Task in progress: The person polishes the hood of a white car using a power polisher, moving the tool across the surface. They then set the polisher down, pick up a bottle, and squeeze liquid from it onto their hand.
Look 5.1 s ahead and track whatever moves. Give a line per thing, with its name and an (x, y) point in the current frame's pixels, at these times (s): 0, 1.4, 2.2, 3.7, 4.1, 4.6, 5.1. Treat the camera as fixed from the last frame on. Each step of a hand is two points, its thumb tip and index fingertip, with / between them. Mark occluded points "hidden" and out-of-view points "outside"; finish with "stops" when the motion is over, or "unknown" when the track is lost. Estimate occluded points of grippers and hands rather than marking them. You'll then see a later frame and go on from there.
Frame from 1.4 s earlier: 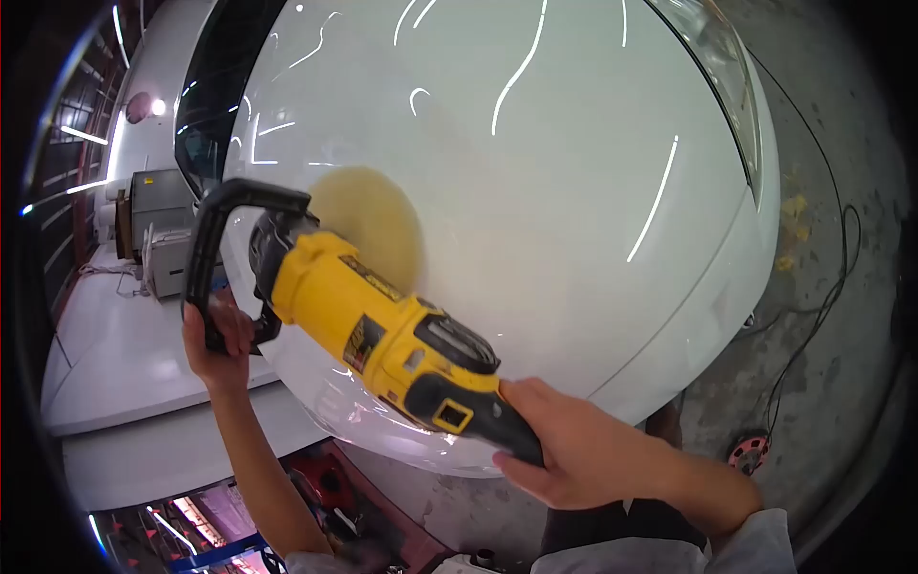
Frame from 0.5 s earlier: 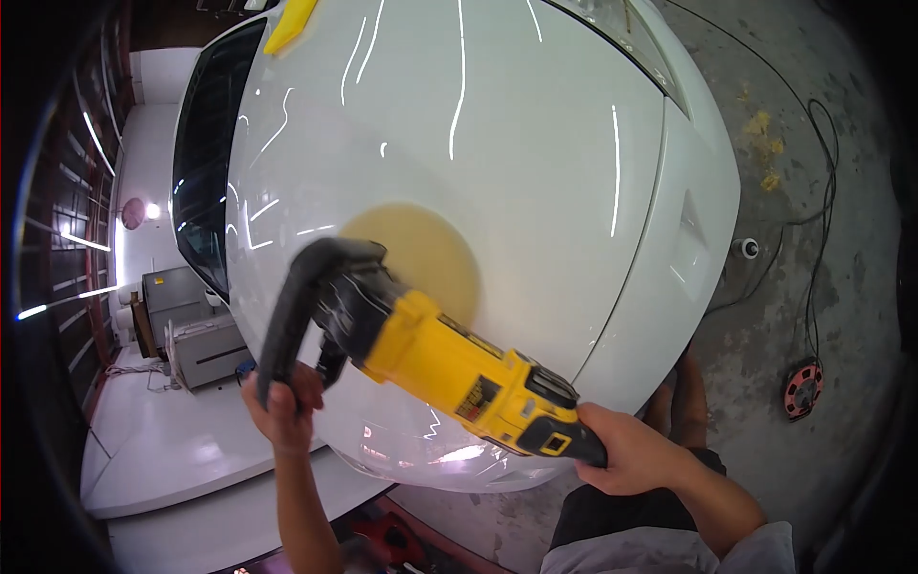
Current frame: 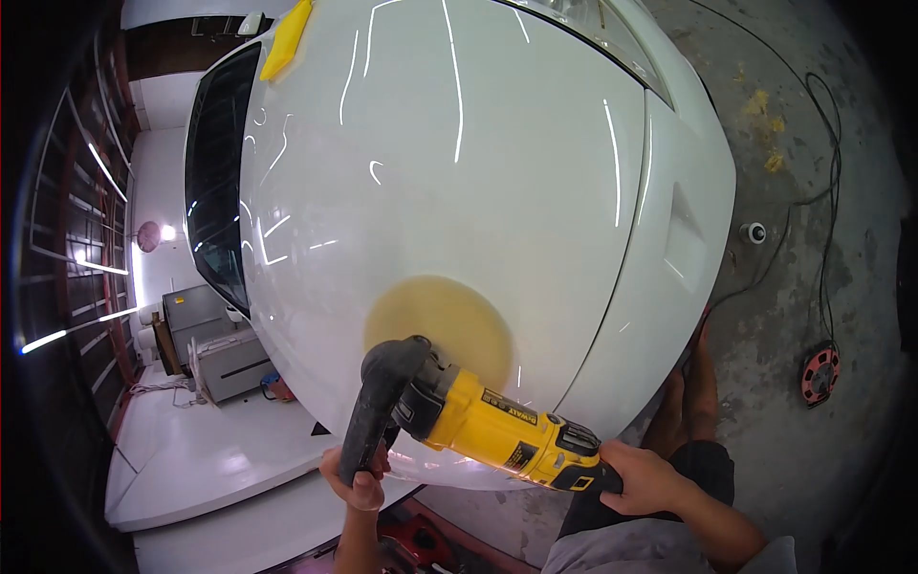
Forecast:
yellow and black power polisher: (480, 419) (359, 417) (285, 351) (283, 307) (281, 310) (276, 309) (272, 307)
left hand: (363, 483)/(376, 471) (274, 454)/(305, 456) (212, 368)/(236, 377) (184, 307)/(210, 323) (186, 317)/(213, 330) (188, 328)/(214, 340) (192, 340)/(218, 349)
right hand: (602, 496)/(596, 460) (480, 493)/(469, 449) (371, 436)/(359, 391) (382, 421)/(376, 376) (385, 416)/(375, 368) (385, 405)/(368, 352) (382, 393)/(362, 336)

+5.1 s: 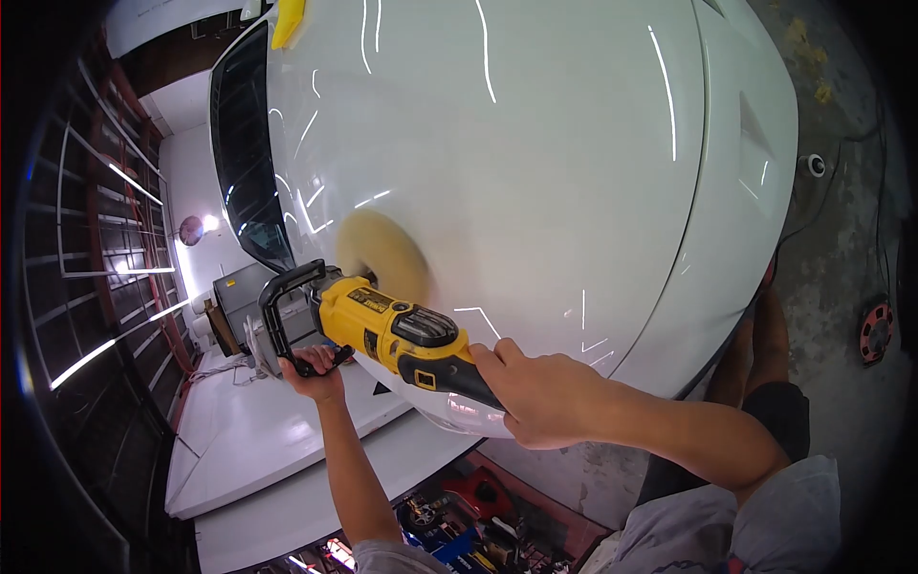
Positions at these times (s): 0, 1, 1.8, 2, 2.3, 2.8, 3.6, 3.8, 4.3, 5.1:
yellow and black power polisher: (373, 321) (373, 319) (353, 315) (351, 324) (344, 314) (355, 287) (409, 306) (419, 338) (415, 344) (488, 393)
left hand: (277, 360)/(308, 362) (276, 370)/(309, 366) (274, 354)/(305, 359) (280, 365)/(311, 371) (274, 358)/(301, 361) (265, 333)/(297, 336) (280, 353)/(321, 355) (297, 385)/(336, 383) (313, 400)/(349, 398) (381, 453)/(414, 438)
right hand: (521, 413)/(491, 352) (534, 422)/(499, 348) (465, 401)/(444, 346) (452, 394)/(434, 340) (426, 378)/(412, 331) (473, 378)/(454, 318) (577, 417)/(548, 348) (584, 439)/(554, 374) (572, 420)/(540, 361) (632, 462)/(605, 404)

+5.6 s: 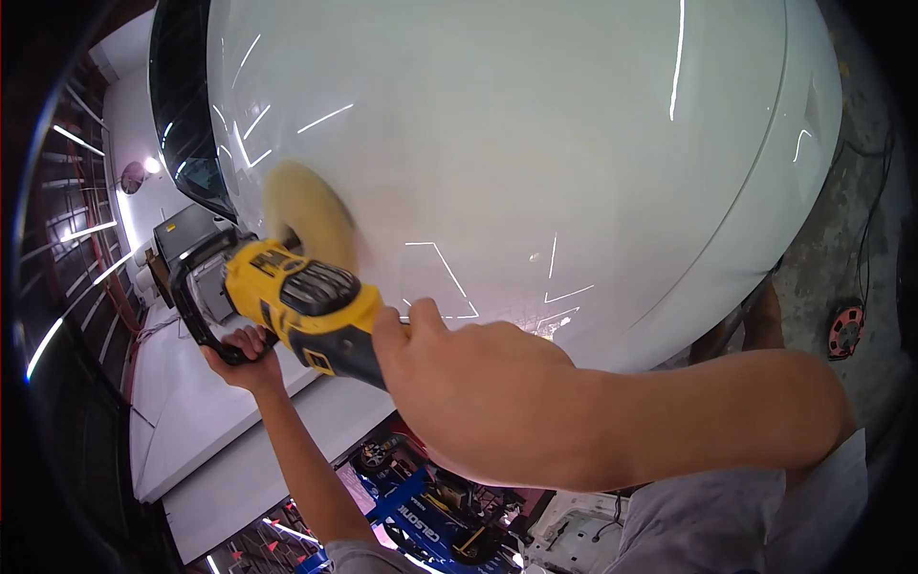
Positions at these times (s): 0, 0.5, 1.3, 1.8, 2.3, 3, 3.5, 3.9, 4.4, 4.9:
yellow and black power polisher: (281, 286) (242, 226) (303, 235) (340, 335) (338, 351) (353, 348) (231, 263) (230, 268) (237, 264) (363, 316)
left hand: (200, 352)/(240, 351) (156, 289)/(194, 287) (146, 294)/(196, 289) (187, 397)/(233, 381) (212, 419)/(256, 406) (195, 450)/(254, 433) (132, 348)/(177, 343) (147, 340)/(187, 339) (152, 362)/(196, 358) (205, 439)/(266, 417)
right hand: (445, 407)/(423, 333) (404, 406)/(385, 279) (531, 427)/(524, 337) (578, 485)/(574, 414) (568, 471)/(555, 406) (676, 501)/(659, 404) (508, 447)/(503, 387) (447, 416)/(447, 356) (519, 414)/(507, 341) (696, 449)/(666, 353)

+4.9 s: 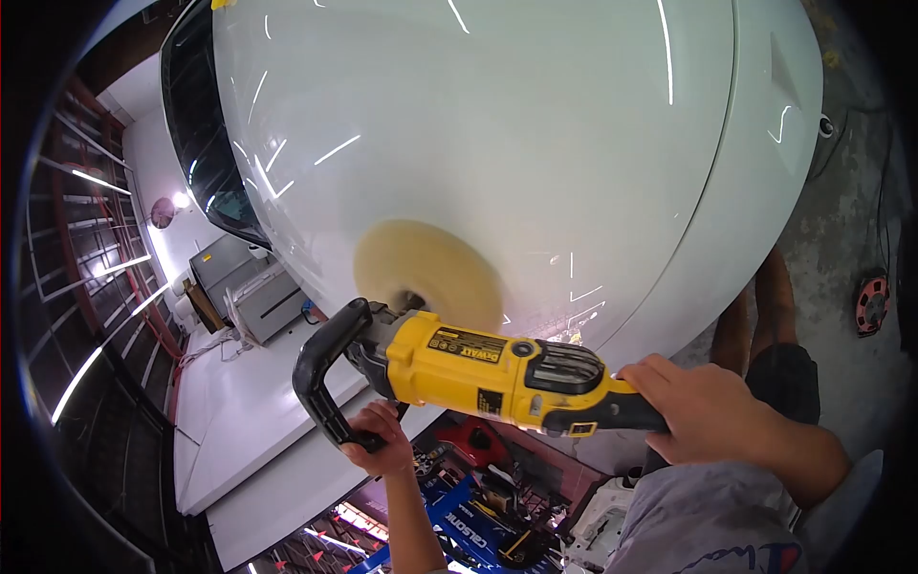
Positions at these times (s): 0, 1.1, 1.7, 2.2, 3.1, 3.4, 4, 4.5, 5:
yellow and black power polisher: (459, 366) (415, 332) (507, 392) (533, 407) (343, 314) (320, 276) (343, 247) (342, 293) (356, 316)
left hand: (340, 453)/(381, 431) (276, 414)/(315, 395) (387, 480)/(416, 452) (429, 494)/(448, 466) (252, 372)/(292, 380) (219, 335)/(261, 345) (212, 324)/(261, 332) (242, 367)/(287, 376) (251, 403)/(301, 408)
right hand: (653, 435)/(632, 379) (609, 418)/(604, 368) (668, 443)/(661, 395) (676, 445)/(668, 401) (522, 401)/(521, 370) (514, 388)/(526, 347) (585, 374)/(577, 334) (553, 382)/(542, 340) (616, 404)/(596, 355)

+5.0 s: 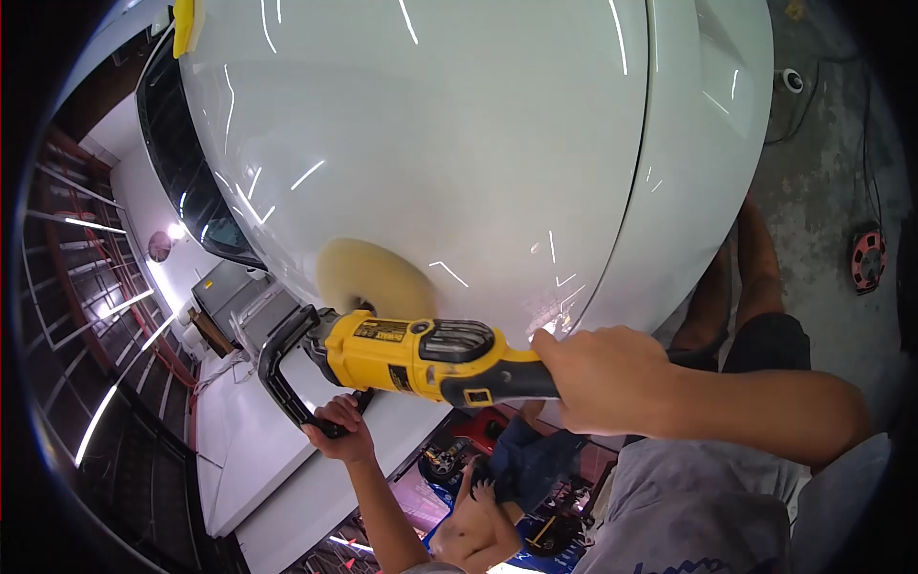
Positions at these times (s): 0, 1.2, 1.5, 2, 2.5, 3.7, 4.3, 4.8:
yellow and black power polisher: (382, 352) (308, 269) (305, 271) (299, 267) (295, 258) (299, 270) (276, 259) (284, 265)
left hand: (300, 429)/(341, 425) (204, 351)/(251, 355) (206, 361)/(253, 367) (216, 373)/(265, 375) (216, 371)/(265, 375) (192, 372)/(247, 371) (200, 370)/(246, 370) (209, 380)/(259, 382)
right hand: (581, 399)/(565, 363) (541, 370)/(545, 316) (549, 367)/(545, 306) (549, 322)/(531, 270) (552, 297)/(525, 250) (581, 379)/(581, 320) (532, 304)/(515, 264) (537, 294)/(514, 246)

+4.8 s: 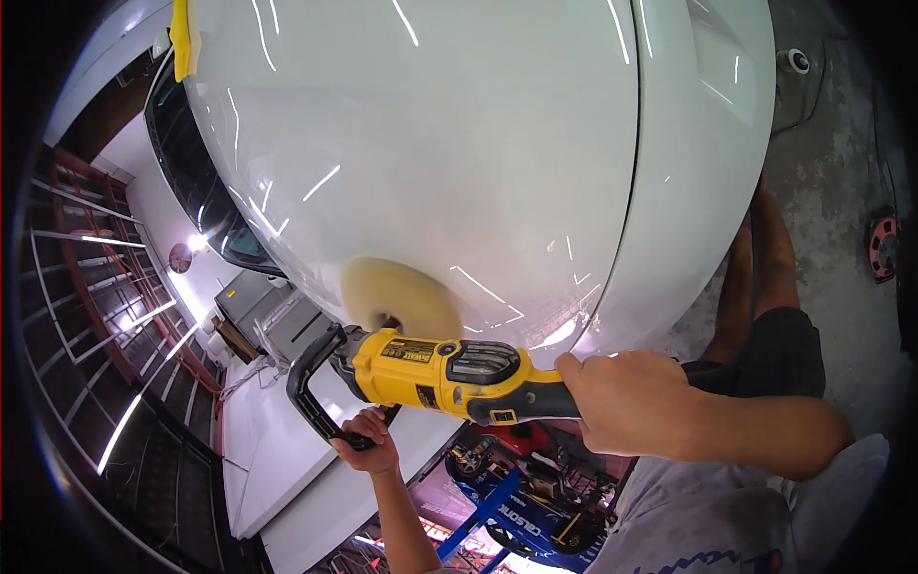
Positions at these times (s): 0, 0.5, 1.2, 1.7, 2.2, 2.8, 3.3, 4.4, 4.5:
yellow and black power polisher: (410, 370) (410, 376) (445, 389) (439, 381) (422, 380) (426, 385) (437, 388) (437, 380) (432, 382)
left hand: (328, 443)/(370, 439) (316, 438)/(356, 435) (324, 460)/(364, 448) (324, 461)/(366, 448) (326, 462)/(367, 450) (319, 460)/(365, 451) (323, 462)/(362, 448) (331, 465)/(368, 450) (332, 465)/(367, 449)
right hand: (602, 415)/(590, 381) (595, 423)/(586, 398) (626, 445)/(627, 413) (632, 435)/(624, 392) (619, 423)/(610, 383) (621, 440)/(619, 402) (609, 444)/(608, 402) (618, 427)/(612, 387) (613, 427)/(607, 387)

